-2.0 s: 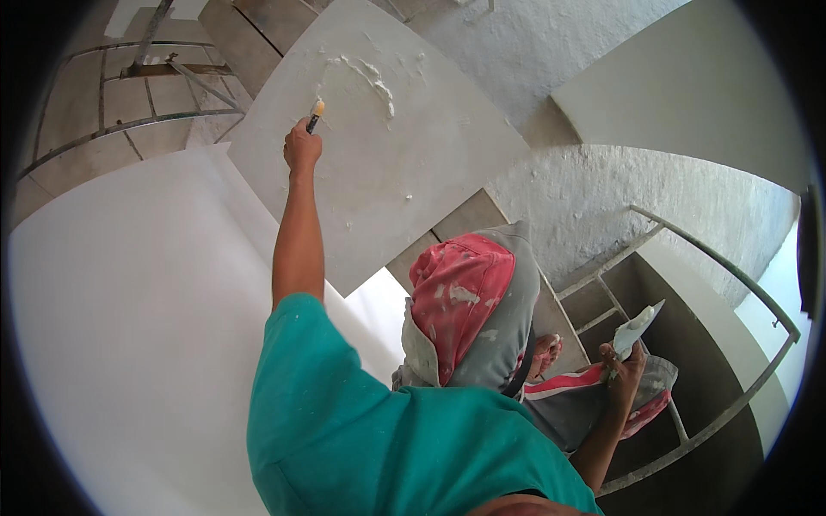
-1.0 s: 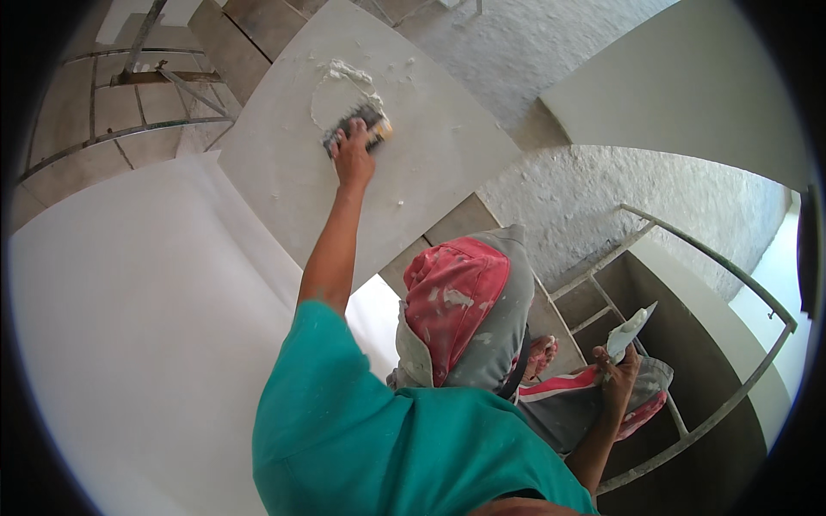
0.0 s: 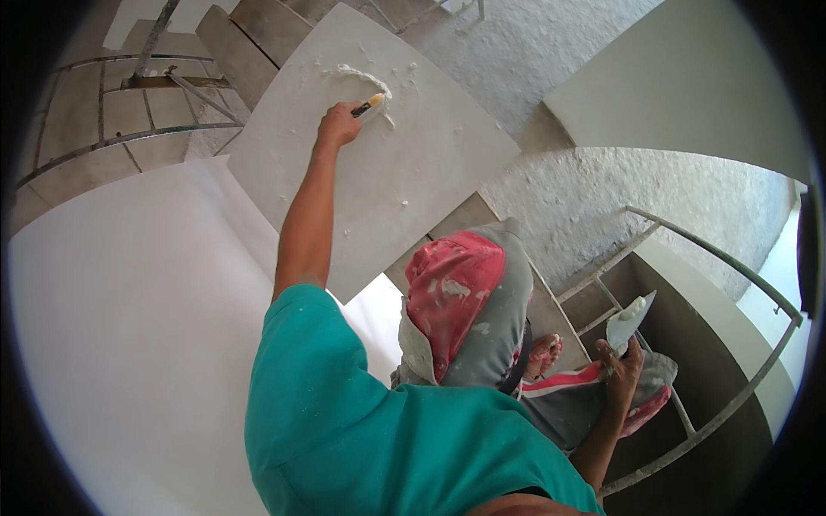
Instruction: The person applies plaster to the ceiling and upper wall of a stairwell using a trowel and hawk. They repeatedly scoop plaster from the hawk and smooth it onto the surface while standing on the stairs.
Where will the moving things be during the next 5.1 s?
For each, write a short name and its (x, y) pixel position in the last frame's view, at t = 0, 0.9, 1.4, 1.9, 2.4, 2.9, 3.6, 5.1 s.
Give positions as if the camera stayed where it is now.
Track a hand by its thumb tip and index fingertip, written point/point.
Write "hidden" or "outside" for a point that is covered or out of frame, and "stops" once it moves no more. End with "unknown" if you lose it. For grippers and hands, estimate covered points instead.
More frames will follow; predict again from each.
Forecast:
wide scraper with yellow and black handle: (372, 106) (372, 152) (366, 123) (298, 139) (345, 161) (279, 152) (362, 121) hidden
small metal putty knife: (627, 324) (633, 317) (638, 308) (493, 147) (395, 127) (387, 115) (570, 86) hidden
left hand: (346, 116)/(352, 105) (346, 168)/(352, 149) (345, 143)/(348, 131) (306, 163)/(289, 145) (347, 181)/(345, 147) (304, 186)/(272, 165) (357, 149)/(360, 136) unknown
right hand: (600, 343)/(610, 337) (608, 338)/(618, 327) (617, 332)/(631, 312) (514, 184)/(518, 149) (440, 156)/(431, 109) (435, 150)/(422, 100) (586, 142)/(601, 121) unknown

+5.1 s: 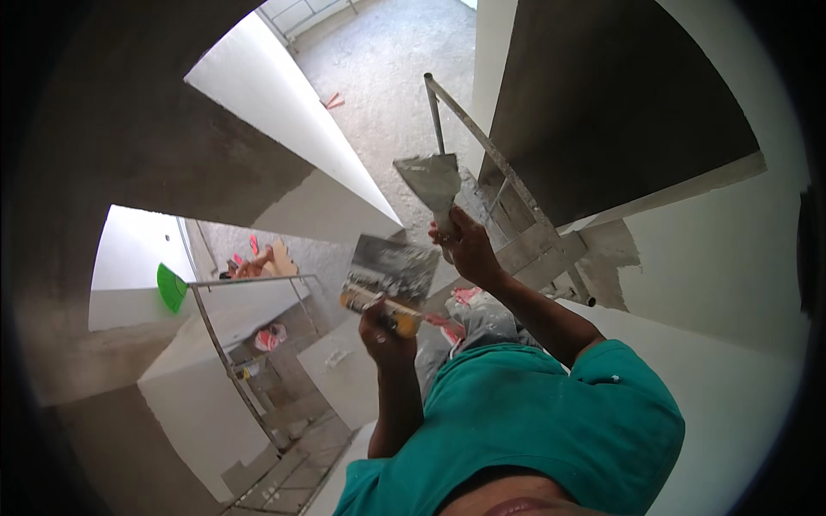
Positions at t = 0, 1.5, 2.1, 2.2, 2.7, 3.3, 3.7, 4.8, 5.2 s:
wide scraper with yellow and black handle: (390, 281) (465, 184) (434, 164) (432, 162) (454, 151) (476, 141) (518, 163) (212, 51) (185, 29)
small metal putty knife: (434, 187) (570, 123) (634, 205) (635, 207) (539, 156) (550, 120) (551, 94) (603, 197) (617, 206)
left hand: (374, 304)/(377, 282) (460, 205)/(447, 184) (445, 185)/(425, 168) (446, 185)/(423, 165) (467, 180)/(445, 164) (464, 169)/(475, 137) (520, 189)/(510, 169) (226, 44)/(207, 55) (206, 25)/(188, 35)
right hand: (438, 227)/(434, 220) (594, 138)/(589, 116) (644, 233)/(646, 216) (645, 236)/(647, 219) (571, 186)/(571, 159) (586, 154)/(582, 124) (572, 141)/(571, 115) (620, 217)/(615, 205) (630, 222)/(629, 220)

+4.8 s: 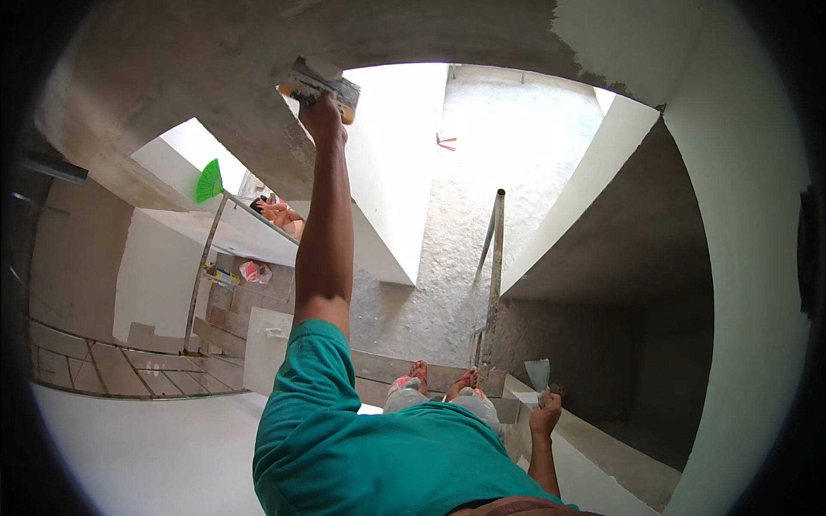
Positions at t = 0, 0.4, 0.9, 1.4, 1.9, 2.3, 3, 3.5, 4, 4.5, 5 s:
wide scraper with yellow and black handle: (321, 88) (318, 51) (465, 41) (342, 58) (341, 45) (513, 60) (330, 64) (376, 46) (564, 80) (554, 216) (569, 297)
small metal putty knife: (539, 378) (551, 392) (555, 395) (558, 395) (555, 398) (560, 405) (562, 404) (557, 410) (560, 425) (605, 315) (585, 304)
left hand: (331, 92)/(319, 86) (332, 60)/(319, 55) (491, 54)/(455, 41) (373, 77)/(364, 69) (360, 63)/(346, 53) (529, 66)/(507, 46) (356, 81)/(348, 79) (397, 61)/(378, 48) (577, 98)/(563, 68) (547, 243)/(543, 224) (550, 307)/(567, 288)
right hand: (540, 403)/(544, 391) (551, 412)/(552, 409) (549, 419)/(555, 411) (553, 417)/(557, 413) (552, 419)/(553, 417) (555, 427)/(556, 424) (555, 427)/(561, 422) (548, 434)/(554, 429) (547, 447)/(559, 439) (598, 348)/(605, 337) (586, 334)/(593, 311)

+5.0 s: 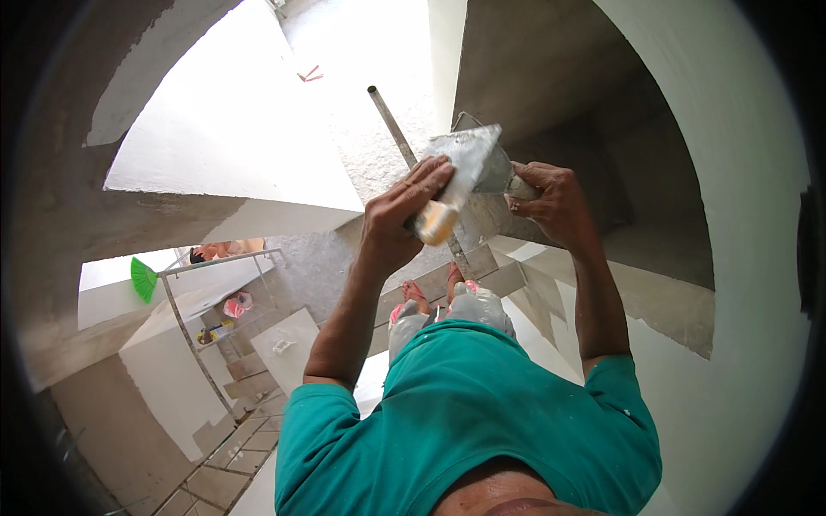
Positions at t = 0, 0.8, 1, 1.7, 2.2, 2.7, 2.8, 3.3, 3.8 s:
wide scraper with yellow and black handle: (456, 178) (374, 118) (271, 26) (243, 23) outside (271, 10) (275, 20) outside outside
small metal putty knife: (490, 168) (470, 164) (491, 210) (522, 261) (526, 269) (531, 285) (531, 287) (532, 284) (538, 291)
left hand: (440, 200)/(445, 171) (379, 189)/(382, 157) (289, 61)/(282, 43) (270, 40)/(240, 12) outside (279, 30)/outside (281, 47)/(277, 8) outside outside
right hand: (511, 201)/(506, 169) (491, 186)/(487, 166) (503, 234)/(503, 221) (530, 287)/(532, 275) (532, 294)/(534, 281) (536, 307)/(538, 299) (536, 310)/(538, 301) (537, 306)/(537, 300) (541, 315)/(543, 306)

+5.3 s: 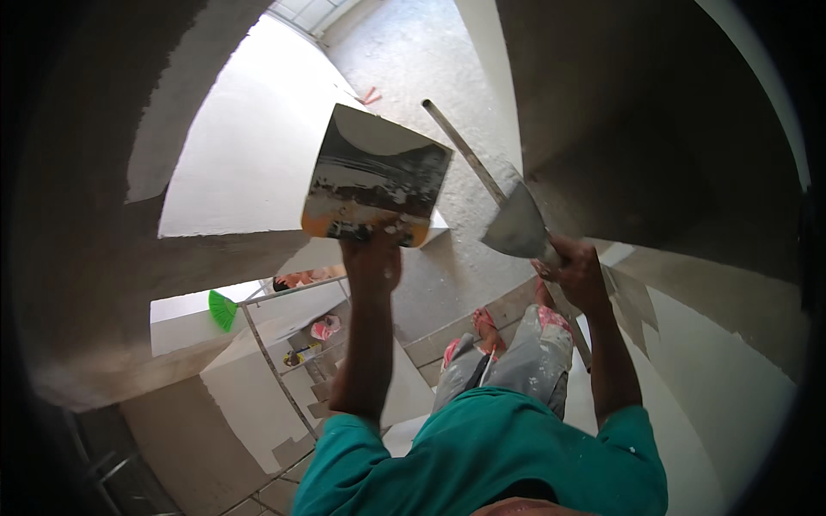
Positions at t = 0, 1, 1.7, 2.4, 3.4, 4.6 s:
wide scraper with yellow and black handle: (376, 175) (465, 213) outside outside outside outside
small metal putty knife: (520, 228) (539, 197) (586, 291) (574, 286) (582, 299) (582, 293)
left hand: (386, 232)/(351, 194) (452, 249)/(451, 221) outside outside outside outside
right hand: (540, 267)/(544, 238) (543, 220)/(536, 198) (589, 315)/(591, 308) (582, 311)/(585, 301) (586, 325)/(590, 316) (587, 318)/(591, 310)

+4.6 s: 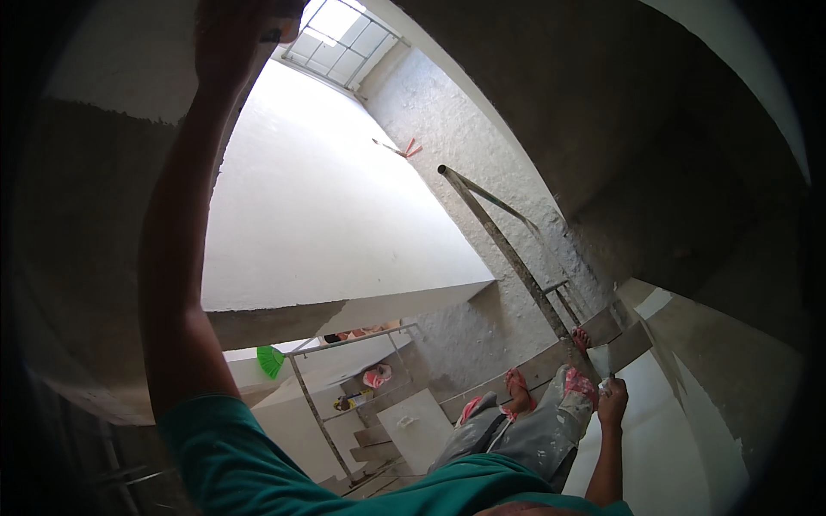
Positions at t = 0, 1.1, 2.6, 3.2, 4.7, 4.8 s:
wide scraper with yellow and black handle: (265, 18) (271, 10) (286, 10) (221, 79) (232, 81) (241, 67)
left hand: (253, 16)/outside (263, 10)/outside (279, 5)/outside (228, 80)/(242, 50) (222, 94)/(238, 67) (229, 78)/(246, 51)

